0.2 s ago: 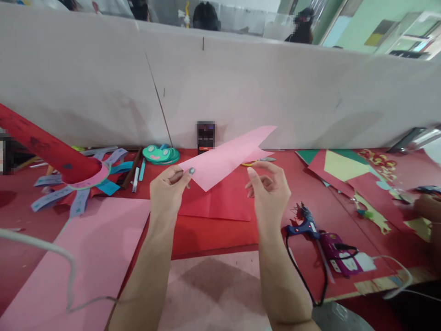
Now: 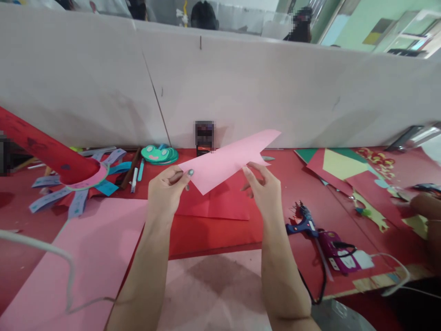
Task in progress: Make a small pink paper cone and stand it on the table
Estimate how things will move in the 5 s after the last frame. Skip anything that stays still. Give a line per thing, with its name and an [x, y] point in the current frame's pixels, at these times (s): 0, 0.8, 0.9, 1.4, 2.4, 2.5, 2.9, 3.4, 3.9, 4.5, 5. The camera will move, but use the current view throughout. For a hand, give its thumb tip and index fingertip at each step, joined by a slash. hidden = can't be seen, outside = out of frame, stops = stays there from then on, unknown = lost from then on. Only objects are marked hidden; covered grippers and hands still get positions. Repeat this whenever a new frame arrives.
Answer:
pink paper sheet with a curved cut edge: [226, 162] [231, 170] [229, 170] [230, 163] [224, 173] [223, 173] [223, 175] [222, 163] stops
left hand: [193, 170]/[190, 178] [202, 172]/[195, 175] [202, 173]/[194, 182] [201, 174]/[197, 178] [197, 175]/[192, 179] [197, 175]/[191, 178] [197, 175]/[186, 188] [166, 164]/[164, 163] [173, 164]/[174, 166] [171, 165]/[172, 170] [168, 165]/[170, 170]
right hand: [246, 168]/[248, 162] [247, 168]/[254, 177] [246, 168]/[253, 177] [246, 168]/[261, 171] [244, 170]/[252, 165] [245, 170]/[252, 165] [251, 167]/[254, 163] [314, 161]/[291, 159] [270, 165]/[267, 159] [273, 164]/[273, 163] [282, 161]/[285, 161]

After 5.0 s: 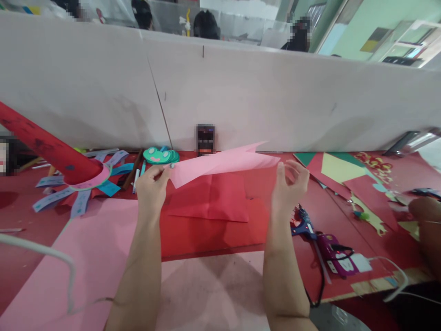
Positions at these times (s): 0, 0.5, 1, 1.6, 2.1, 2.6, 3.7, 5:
pink paper sheet with a curved cut edge: [220, 164] [236, 171] [226, 172] [234, 198] [233, 220] [237, 202] [243, 186] [241, 187]
left hand: [170, 167]/[172, 171] [196, 171]/[198, 175] [197, 173]/[197, 174] [212, 219]/[229, 214] [204, 239]/[232, 234] [215, 215]/[224, 215] [205, 199]/[204, 208] [212, 203]/[220, 191]
right hand: [280, 164]/[284, 164] [203, 184]/[200, 188] [217, 184]/[220, 206] [206, 229]/[202, 190] [200, 248]/[202, 231] [213, 213]/[219, 215] [223, 197]/[213, 184] [215, 192]/[207, 173]

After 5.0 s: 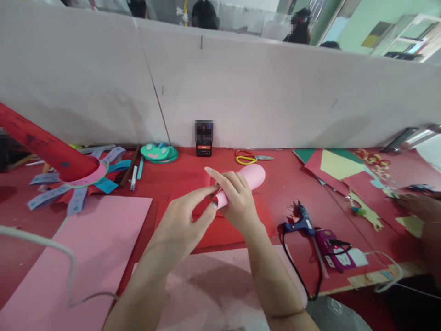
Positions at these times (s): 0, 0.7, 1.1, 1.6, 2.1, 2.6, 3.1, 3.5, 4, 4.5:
pink paper sheet with a curved cut edge: [240, 183] [241, 187] [238, 192] [246, 199] [248, 195] [246, 194] [242, 202] [248, 202] [251, 195] [258, 194]
left hand: [211, 200]/[219, 188] [200, 202]/[215, 195] [200, 205]/[215, 197] [203, 204]/[201, 214] [196, 203]/[205, 203] [193, 203]/[199, 208] [193, 212]/[202, 219] [214, 217]/[210, 225] [200, 205]/[204, 212] [208, 203]/[214, 196]
right hand: [214, 189]/[206, 169] [205, 199]/[201, 175] [204, 212]/[201, 190] [206, 211]/[211, 210] [210, 204]/[209, 205] [207, 204]/[205, 202] [207, 238]/[201, 207] [207, 222]/[214, 218] [205, 203]/[213, 207] [221, 191]/[229, 200]

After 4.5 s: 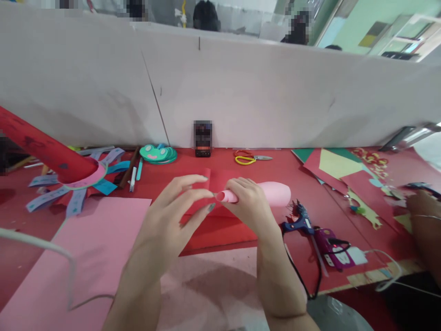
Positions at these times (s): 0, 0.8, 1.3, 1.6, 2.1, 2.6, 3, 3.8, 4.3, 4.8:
pink paper sheet with a curved cut edge: [256, 194] [250, 193] [260, 197] [257, 201] [258, 194] [253, 192] [270, 182] [240, 194] [224, 208] [225, 192]
left hand: [206, 204]/[212, 196] [211, 190]/[213, 202] [212, 207]/[222, 208] [214, 213]/[218, 222] [213, 207]/[214, 214] [204, 199]/[210, 200] [184, 172]/[191, 169] [227, 220]/[224, 179] [217, 190]/[216, 177] [205, 192]/[205, 168]
right hand: [219, 191]/[228, 200] [215, 188]/[218, 196] [216, 201]/[226, 210] [215, 211]/[226, 219] [212, 203]/[220, 210] [216, 197]/[215, 201] [321, 169]/[310, 185] [291, 158]/[273, 163] unknown

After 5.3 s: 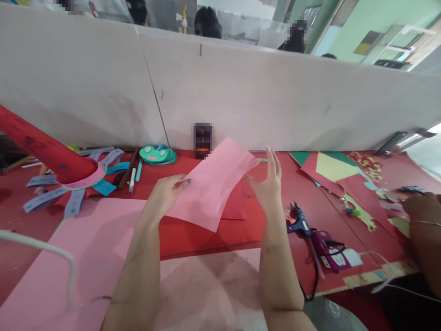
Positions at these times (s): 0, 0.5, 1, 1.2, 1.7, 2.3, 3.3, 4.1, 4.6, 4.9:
pink paper sheet with a curved cut edge: [212, 184] [225, 185] [216, 169] [211, 173] [214, 169] [221, 183] [210, 184] [205, 185] [217, 188] [206, 179]
left hand: [191, 179]/[192, 182] [183, 179]/[186, 173] [171, 172]/[176, 155] [202, 184]/[215, 164] [222, 188]/[234, 167] [209, 189]/[215, 178] [202, 184]/[202, 193] [197, 181]/[195, 189] [209, 194]/[212, 200] [194, 182]/[197, 182]
right hand: [248, 173]/[266, 149] [267, 169]/[261, 167] [246, 175]/[240, 187] [235, 180]/[225, 188] [227, 183]/[219, 182] [237, 184]/[231, 184] [219, 195]/[207, 169] [202, 211]/[202, 171] [222, 198]/[222, 166] [238, 181]/[235, 165]

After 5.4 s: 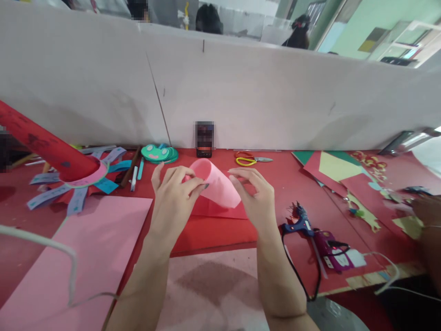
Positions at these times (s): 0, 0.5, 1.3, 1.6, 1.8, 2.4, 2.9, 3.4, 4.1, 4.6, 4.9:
pink paper sheet with a curved cut edge: [215, 184] [209, 181] [221, 200] [220, 200] [216, 196] [211, 219] [217, 189] [217, 191] [223, 196] [218, 206] [213, 219]
left hand: [203, 182]/[206, 185] [195, 176]/[195, 179] [211, 189]/[216, 178] [211, 187]/[215, 182] [206, 187]/[213, 183] [215, 200]/[223, 186] [219, 189]/[210, 176] [218, 188]/[217, 190] [224, 196]/[224, 202] [220, 199]/[212, 203] [225, 212]/[220, 215]
right hand: [235, 178]/[228, 174] [229, 180]/[224, 179] [215, 194]/[213, 183] [216, 192]/[214, 180] [215, 193]/[216, 167] [229, 202]/[224, 205] [238, 186]/[237, 191] [235, 188]/[231, 193] [232, 190]/[224, 195] [235, 207]/[230, 218] [235, 209]/[228, 220]

